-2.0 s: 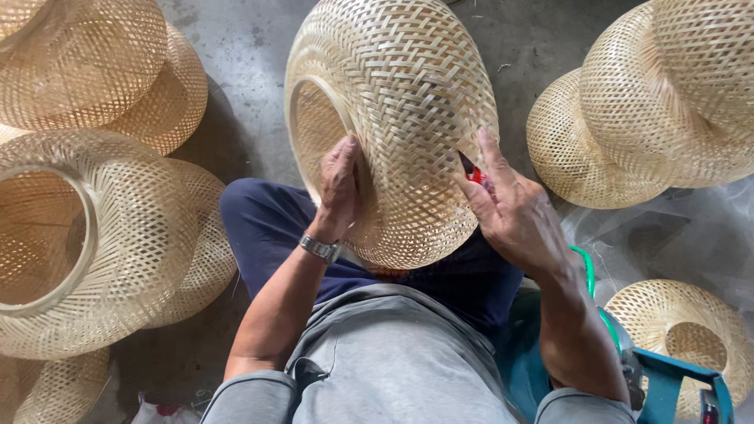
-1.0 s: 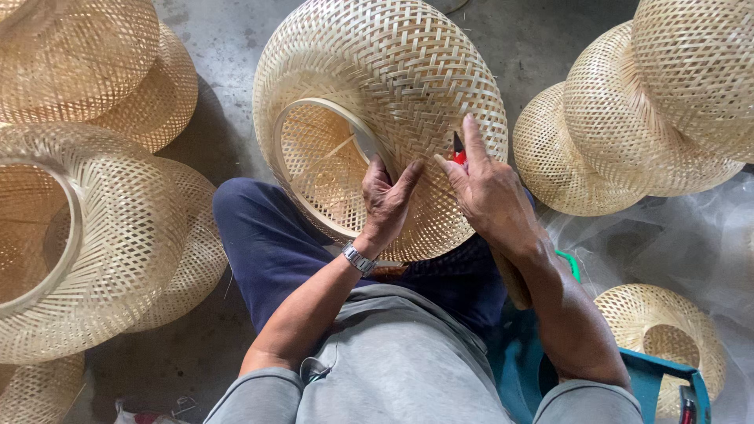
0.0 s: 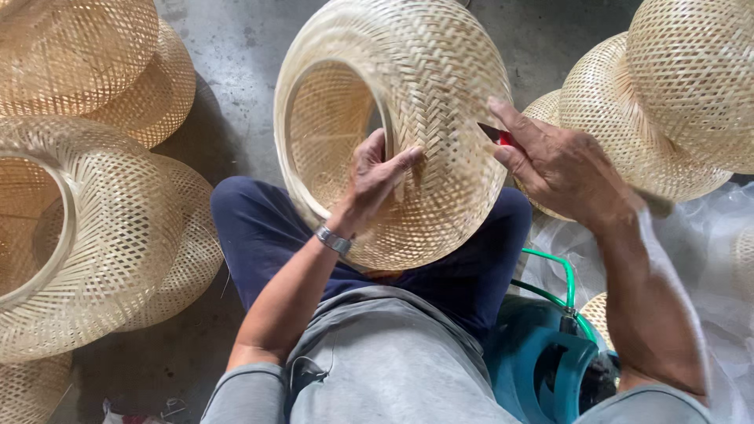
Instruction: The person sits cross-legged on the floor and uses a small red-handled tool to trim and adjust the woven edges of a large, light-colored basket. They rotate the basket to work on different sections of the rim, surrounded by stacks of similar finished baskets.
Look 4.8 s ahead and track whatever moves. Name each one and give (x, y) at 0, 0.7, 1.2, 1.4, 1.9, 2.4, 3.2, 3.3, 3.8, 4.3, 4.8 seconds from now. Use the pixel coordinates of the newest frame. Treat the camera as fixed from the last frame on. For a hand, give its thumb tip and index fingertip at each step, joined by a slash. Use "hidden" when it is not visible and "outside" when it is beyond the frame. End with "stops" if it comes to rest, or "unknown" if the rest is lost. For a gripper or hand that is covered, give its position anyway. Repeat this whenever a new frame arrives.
round woven bamboo basket: (392, 130) (425, 148) (423, 148) (424, 148) (420, 141) (388, 122) (384, 124) (383, 124) (387, 127) stops
small red cutting tool with wooden handle: (530, 150) (527, 171) (527, 172) (526, 170) (512, 167) (507, 198) (500, 195) (498, 195) (499, 188) (591, 132) (501, 170)
left hand: (415, 153)/(412, 141) (417, 171)/(430, 152) (419, 175)/(431, 154) (419, 175)/(433, 152) (425, 169)/(422, 163) (445, 156)/(428, 140) (448, 156)/(432, 146) (449, 157)/(430, 147) (446, 157)/(431, 149) (418, 147)/(415, 138) (421, 142)/(415, 135)
right hand: (496, 154)/(497, 99) (486, 190)/(468, 140) (489, 189)/(465, 142) (488, 189)/(463, 140) (479, 171)/(474, 112) (467, 162)/(497, 106) (461, 152)/(492, 105) (459, 149)/(487, 103) (470, 135)/(474, 110) (577, 101)/(611, 65) (468, 154)/(495, 102)

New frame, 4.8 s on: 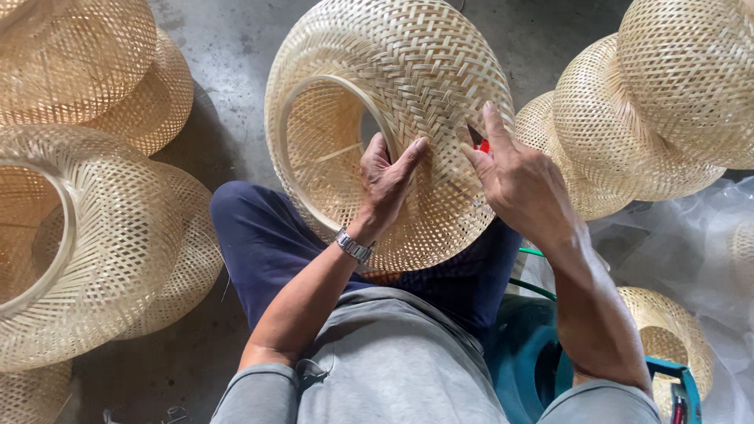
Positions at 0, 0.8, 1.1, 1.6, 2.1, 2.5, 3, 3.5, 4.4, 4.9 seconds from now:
round woven bamboo basket: (389, 132) (376, 125) (377, 125) (384, 123) (399, 127) (405, 134) (410, 142) (415, 141) (383, 120) (382, 123)
small red cutting tool with wooden handle: (500, 171) (493, 166) (491, 169) (522, 161) (560, 150) (567, 159) (568, 165) (553, 174) (510, 168) (502, 176)
left hand: (420, 144)/(413, 137) (429, 145)/(415, 136) (433, 145)/(417, 139) (436, 152)/(421, 141) (425, 150)/(423, 136) (427, 155)/(428, 141) (424, 159)/(424, 149) (423, 160)/(425, 150) (439, 163)/(423, 144) (435, 161)/(420, 147)
right hand: (467, 156)/(492, 103) (460, 144)/(486, 94) (458, 147)/(470, 104) (460, 162)/(454, 118) (505, 142)/(513, 80) (491, 160)/(485, 102) (492, 167)/(470, 136) (489, 164)/(472, 129) (477, 165)/(502, 106) (464, 165)/(465, 127)

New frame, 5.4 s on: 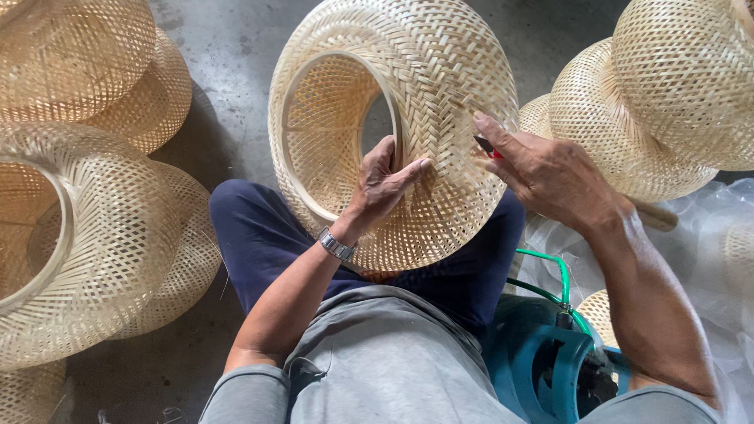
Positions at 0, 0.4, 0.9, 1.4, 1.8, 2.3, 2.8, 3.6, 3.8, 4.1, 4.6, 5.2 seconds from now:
round woven bamboo basket: (394, 130) (400, 135) (391, 134) (391, 133) (398, 132) (394, 147) (391, 150) (387, 100) (365, 100) (377, 113) (380, 121) (387, 100)
small red cutting tool with wooden handle: (548, 174) (559, 178) (528, 187) (533, 188) (568, 186) (520, 186) (511, 205) (474, 252) (465, 252) (460, 260) (466, 268) (469, 266)
left hand: (425, 162)/(420, 144) (424, 168)/(424, 154) (432, 167)/(425, 150) (433, 170)/(427, 153) (425, 177)/(421, 154) (363, 142)/(377, 139) (361, 104)/(373, 116) (416, 161)/(409, 137) (411, 127)/(401, 107) (402, 110)/(415, 105) (358, 76)/(394, 81) (390, 102)/(392, 99)
right hand: (487, 169)/(479, 116) (482, 178)/(466, 139) (461, 177)/(465, 121) (470, 163)/(463, 124) (554, 110)/(542, 130) (492, 144)/(481, 145) (475, 170)/(467, 158) (489, 199)/(474, 214) (480, 205)/(466, 218) (457, 219)/(452, 226) (456, 230)/(455, 232) (460, 230)/(450, 221)

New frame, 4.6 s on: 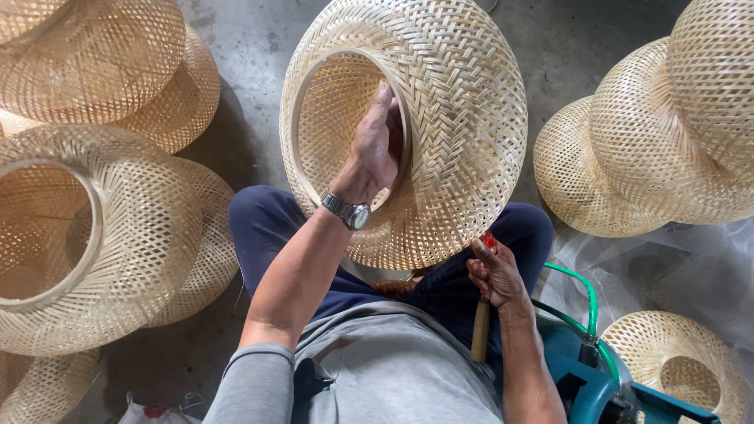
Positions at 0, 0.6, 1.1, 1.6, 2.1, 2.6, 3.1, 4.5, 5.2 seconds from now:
round woven bamboo basket: (403, 130) (412, 108) (428, 95) (416, 113) (397, 109) (380, 108) (400, 121) (415, 137) (408, 137)
small red cutting tool with wooden handle: (487, 283) (489, 281) (496, 271) (514, 252) (497, 233) (492, 235) (495, 224) (543, 187) (490, 201)
left hand: (382, 85)/(419, 90) (413, 112)/(416, 108) (385, 119)/(395, 139) (359, 145)/(375, 149) (382, 170)/(391, 170) (386, 175)/(392, 171) (383, 172)/(390, 179) (348, 141)/(369, 144) (344, 160)/(350, 185)
right hand: (478, 243)/(477, 244) (482, 242)/(472, 232) (509, 214)/(488, 209) (524, 201)/(509, 189) (479, 168)/(504, 131) (477, 163)/(492, 131) (478, 181)/(485, 150) (472, 159)/(464, 117) (486, 130)/(479, 159)

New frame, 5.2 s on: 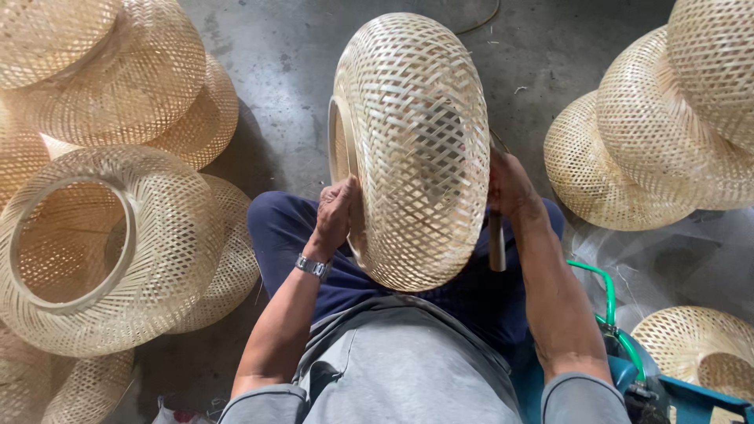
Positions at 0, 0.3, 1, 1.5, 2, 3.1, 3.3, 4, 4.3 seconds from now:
round woven bamboo basket: (410, 151) (410, 162) (435, 161) (442, 140) (458, 108) (439, 151) (447, 145) (394, 112) (403, 117)
small red cutting tool with wooden handle: (496, 210) (500, 214) (503, 244) (500, 259) (511, 235) (517, 234) (512, 246) (504, 282) (505, 280)
left hand: (348, 177)/(356, 201) (329, 179)/(360, 198) (361, 87)/(400, 101) (377, 90)/(401, 112) (372, 131)/(375, 158) (342, 106)/(389, 124) (360, 110)/(385, 108) (367, 124)/(377, 134) (375, 128)/(385, 126)
right hand: (487, 139)/(482, 168) (495, 158)/(485, 178) (495, 204)/(489, 209) (490, 207)/(476, 219) (540, 176)/(510, 194) (524, 200)/(506, 190) (530, 191)/(513, 198) (516, 220)/(489, 224) (518, 221)/(491, 224)

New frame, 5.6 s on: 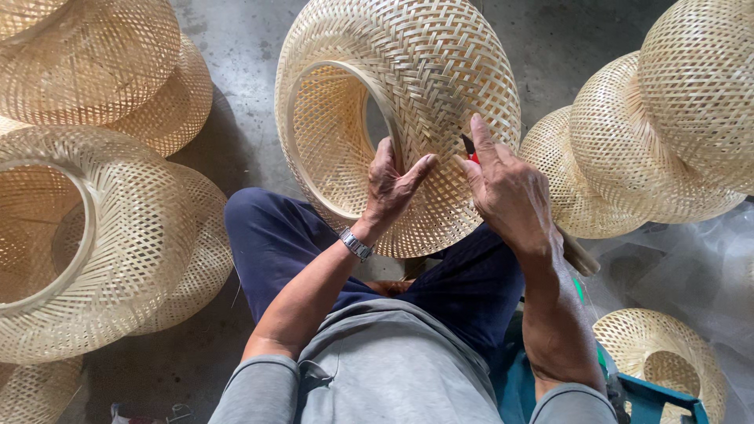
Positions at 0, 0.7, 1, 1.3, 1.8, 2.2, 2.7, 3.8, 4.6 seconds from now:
round woven bamboo basket: (397, 122) (403, 126) (400, 126) (410, 139) (404, 134) (401, 125) (405, 134) (433, 159) (426, 129)
small red cutting tool with wooden handle: (518, 198) (510, 179) (530, 200) (516, 211) (513, 219) (506, 225) (515, 227) (527, 224) (540, 242)
left hand: (431, 159)/(415, 142) (433, 164)/(414, 141) (411, 157)/(403, 146) (397, 167)/(397, 164) (405, 179)/(399, 172) (411, 187)/(397, 179) (401, 196)/(391, 189) (342, 144)/(369, 157) (380, 116)/(392, 128)
right hand: (459, 166)/(478, 115) (490, 140)/(498, 102) (531, 128)/(525, 142) (524, 145)/(510, 170) (519, 152)/(507, 177) (517, 159)/(494, 174) (525, 164)/(502, 178) (521, 187)/(492, 185) (552, 182)/(551, 165)

